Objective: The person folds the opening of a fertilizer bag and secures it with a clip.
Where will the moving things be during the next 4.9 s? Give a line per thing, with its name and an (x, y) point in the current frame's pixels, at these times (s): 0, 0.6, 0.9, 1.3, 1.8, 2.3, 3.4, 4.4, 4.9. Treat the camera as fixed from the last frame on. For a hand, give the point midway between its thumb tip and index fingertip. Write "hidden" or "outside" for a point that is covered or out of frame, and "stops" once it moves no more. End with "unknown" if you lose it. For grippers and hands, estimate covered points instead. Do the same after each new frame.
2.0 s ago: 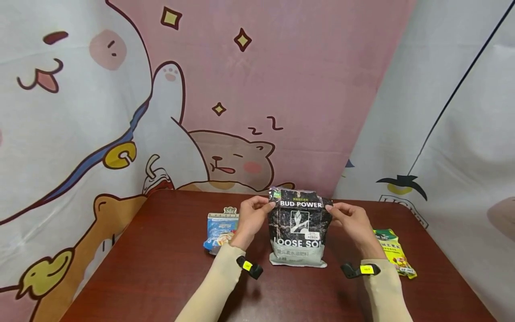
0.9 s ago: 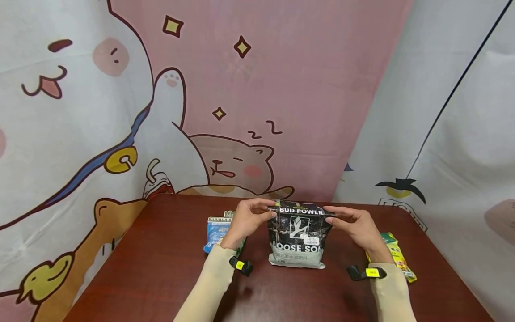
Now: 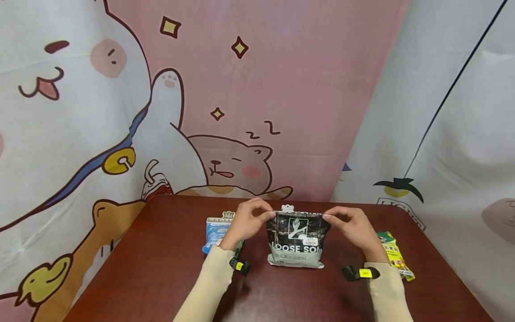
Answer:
left hand: (280, 214) (292, 216) (298, 220) (304, 223) (304, 224) (301, 223) (299, 223) (295, 222) (289, 223)
right hand: (329, 217) (318, 219) (311, 220) (306, 223) (307, 224) (308, 224) (312, 225) (316, 224) (321, 224)

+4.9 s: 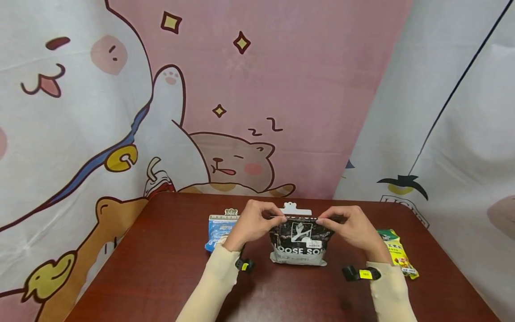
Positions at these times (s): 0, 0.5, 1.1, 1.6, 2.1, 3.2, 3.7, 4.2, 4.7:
left hand: (292, 221) (291, 220) (286, 219) (286, 219) (282, 216) (296, 218) (294, 219) (288, 220) (289, 220)
right hand: (324, 222) (324, 221) (329, 220) (329, 221) (333, 219) (323, 221) (324, 220) (332, 221) (339, 225)

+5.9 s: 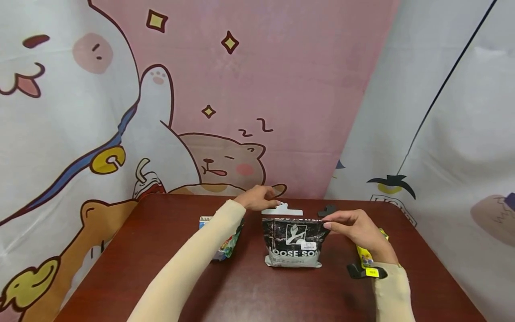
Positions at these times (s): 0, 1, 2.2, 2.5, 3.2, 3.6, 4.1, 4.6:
white bag clip: (282, 210) (284, 211) (280, 208) (278, 204) (275, 193) (277, 197) (273, 196) (268, 197)
left hand: (284, 199) (290, 209) (284, 205) (284, 199) (281, 191) (281, 192) (275, 191) (268, 191)

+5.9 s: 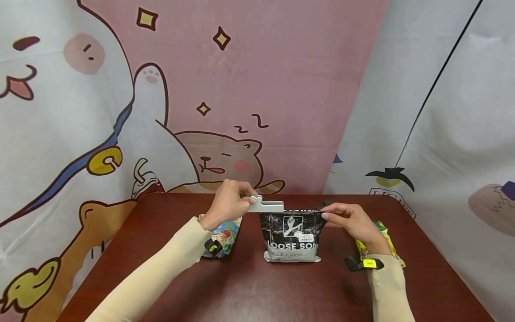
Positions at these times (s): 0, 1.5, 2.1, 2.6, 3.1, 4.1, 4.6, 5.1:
white bag clip: (261, 206) (283, 209) (291, 211) (296, 211) (300, 211) (303, 211) (301, 210) (299, 209)
left hand: (261, 199) (285, 204) (292, 204) (296, 204) (300, 204) (303, 204) (305, 206) (301, 203)

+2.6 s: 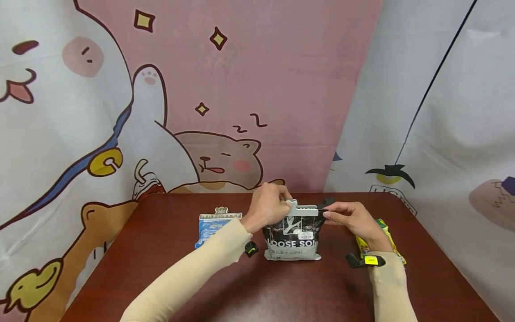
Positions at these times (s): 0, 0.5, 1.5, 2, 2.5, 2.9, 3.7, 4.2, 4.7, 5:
white bag clip: (295, 209) (299, 209) (302, 209) (300, 208) (298, 207) (297, 207) (293, 202) (290, 199) stops
left hand: (294, 202) (299, 203) (302, 202) (304, 204) (300, 202) (286, 208) (279, 203) (277, 199) (274, 200) (274, 203)
right hand: (330, 214) (331, 214) (332, 214) (332, 213) (329, 212) (329, 211) (325, 205) (321, 201) (317, 201) (316, 204)

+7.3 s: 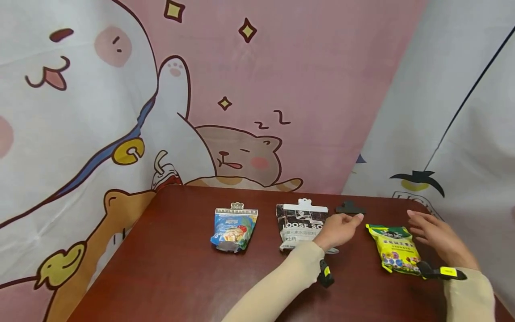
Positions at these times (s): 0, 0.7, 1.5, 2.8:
left hand: (366, 221) (379, 229) (381, 233) (393, 233)
right hand: (422, 214) (425, 233) (423, 234) unknown

